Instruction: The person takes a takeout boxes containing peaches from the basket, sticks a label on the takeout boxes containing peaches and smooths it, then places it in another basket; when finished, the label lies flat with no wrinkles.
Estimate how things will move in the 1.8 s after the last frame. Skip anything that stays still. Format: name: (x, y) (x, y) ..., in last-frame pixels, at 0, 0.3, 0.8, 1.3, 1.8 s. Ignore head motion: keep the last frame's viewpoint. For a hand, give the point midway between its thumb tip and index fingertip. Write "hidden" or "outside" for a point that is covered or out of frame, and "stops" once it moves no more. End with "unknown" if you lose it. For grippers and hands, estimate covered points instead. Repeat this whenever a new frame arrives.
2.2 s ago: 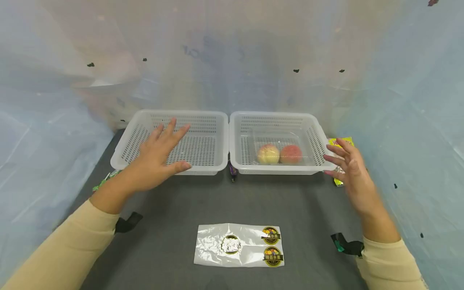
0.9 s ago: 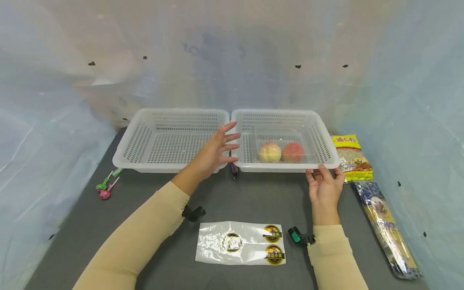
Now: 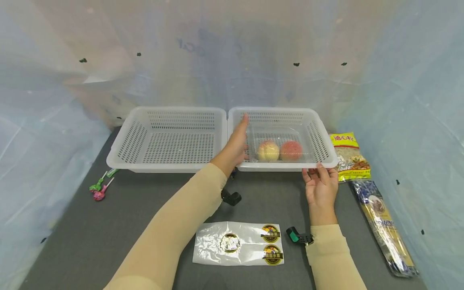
clear plastic takeout box with two peaches: (279, 144) (281, 145) (286, 144) (288, 137) (281, 145)
left hand: (241, 117) (253, 127) (258, 140) (258, 129) (245, 133)

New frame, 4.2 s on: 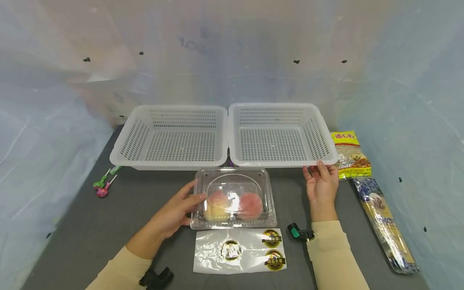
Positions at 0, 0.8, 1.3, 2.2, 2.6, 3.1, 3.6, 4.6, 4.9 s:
white sticker backing sheet: (240, 251) (240, 251) (249, 255) (248, 242) (242, 214) (239, 178) (243, 169) stops
round black and gold fruit label: (231, 250) (231, 250) (240, 255) (244, 242) (238, 215) (235, 178) (240, 169) stops
left hand: (198, 187) (178, 210) (206, 244) (213, 229) (209, 199) (206, 169) (213, 162) stops
right hand: (320, 159) (320, 160) (320, 159) (309, 170) (304, 163) (282, 159) (261, 156) (246, 171) (247, 170)

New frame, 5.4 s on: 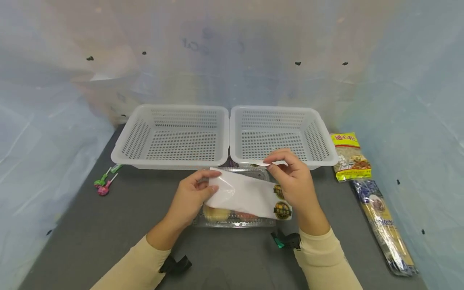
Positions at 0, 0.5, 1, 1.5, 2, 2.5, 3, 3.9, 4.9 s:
white sticker backing sheet: (249, 195) (247, 252) (244, 267) (245, 267) (237, 249) stops
round black and gold fruit label: (257, 165) (265, 166) (265, 166) (256, 173) (256, 174) (252, 176) (239, 184) (235, 188) (235, 189)
left hand: (216, 182) (219, 229) (211, 252) (202, 249) (193, 243) (188, 226) (222, 187) (229, 188) (228, 191)
right hand: (265, 164) (269, 162) (271, 167) (260, 172) (261, 173) (257, 175) (242, 182) (237, 186) (235, 190)

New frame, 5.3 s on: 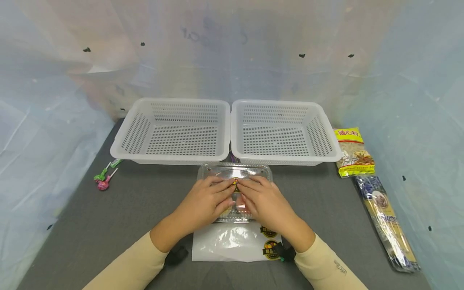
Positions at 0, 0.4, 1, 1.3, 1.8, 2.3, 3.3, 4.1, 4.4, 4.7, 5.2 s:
clear plastic takeout box with two peaches: (235, 194) (235, 194) (235, 194) (235, 194) (235, 194) (235, 194) (233, 196) (228, 197) (227, 199) (219, 201) (212, 159)
round black and gold fruit label: (236, 184) (235, 185) (235, 186) (236, 185) (236, 185) (236, 186) (234, 188) (227, 189) (225, 191) (219, 191) (216, 148)
left hand: (232, 195) (231, 206) (227, 207) (218, 207) (168, 168) (106, 161) (125, 155) stops
right hand: (237, 192) (237, 195) (242, 207) (243, 207) (258, 192) (272, 174) (264, 175) (256, 183) (255, 184) (251, 183) (249, 151)

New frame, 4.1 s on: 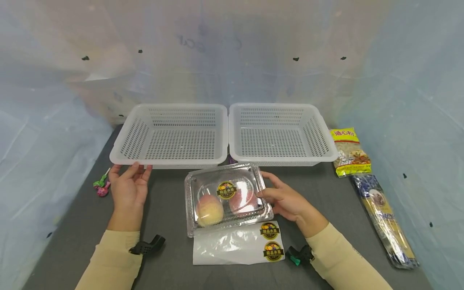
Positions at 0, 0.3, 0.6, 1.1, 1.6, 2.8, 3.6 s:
clear plastic takeout box with two peaches: (228, 199) (227, 201) (218, 204) (211, 161) (193, 144) (174, 139) (164, 141)
round black and gold fruit label: (226, 191) (224, 193) (218, 193) (214, 151) (195, 133) (173, 129) (166, 131)
right hand: (255, 184) (254, 185) (250, 184) (247, 153) (228, 137) (199, 125) (192, 127)

